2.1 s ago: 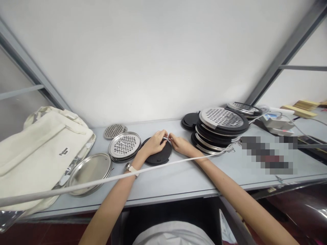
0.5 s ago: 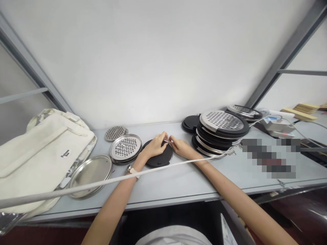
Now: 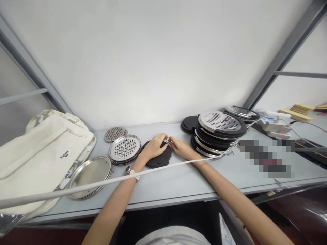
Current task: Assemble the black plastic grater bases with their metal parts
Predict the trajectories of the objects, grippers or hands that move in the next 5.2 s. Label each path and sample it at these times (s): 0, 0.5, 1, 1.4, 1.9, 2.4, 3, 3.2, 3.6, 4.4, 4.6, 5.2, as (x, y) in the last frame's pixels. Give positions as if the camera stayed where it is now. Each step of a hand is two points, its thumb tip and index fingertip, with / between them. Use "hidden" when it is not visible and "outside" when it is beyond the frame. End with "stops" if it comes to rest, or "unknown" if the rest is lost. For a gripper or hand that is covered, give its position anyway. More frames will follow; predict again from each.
left hand: (166, 144)/(168, 141) (164, 146)/(167, 138) (165, 143)/(168, 142) (164, 140)/(167, 141) (164, 138)/(166, 138) (162, 140)/(166, 141) stops

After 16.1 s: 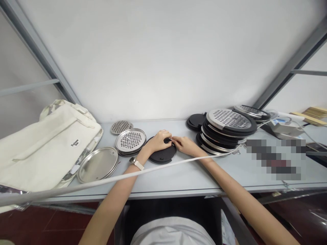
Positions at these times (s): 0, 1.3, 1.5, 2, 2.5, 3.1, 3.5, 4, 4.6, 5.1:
left hand: (171, 142)/(171, 142) (171, 142)/(172, 141) (171, 142)/(172, 140) (171, 141)/(173, 139) (170, 141)/(173, 139) (170, 140)/(174, 136) (168, 137)/(176, 132) (168, 137)/(171, 138) stops
right hand: (174, 141)/(170, 143) (174, 140)/(178, 144) (174, 140)/(177, 143) (174, 141)/(176, 142) (174, 141)/(175, 142) stops

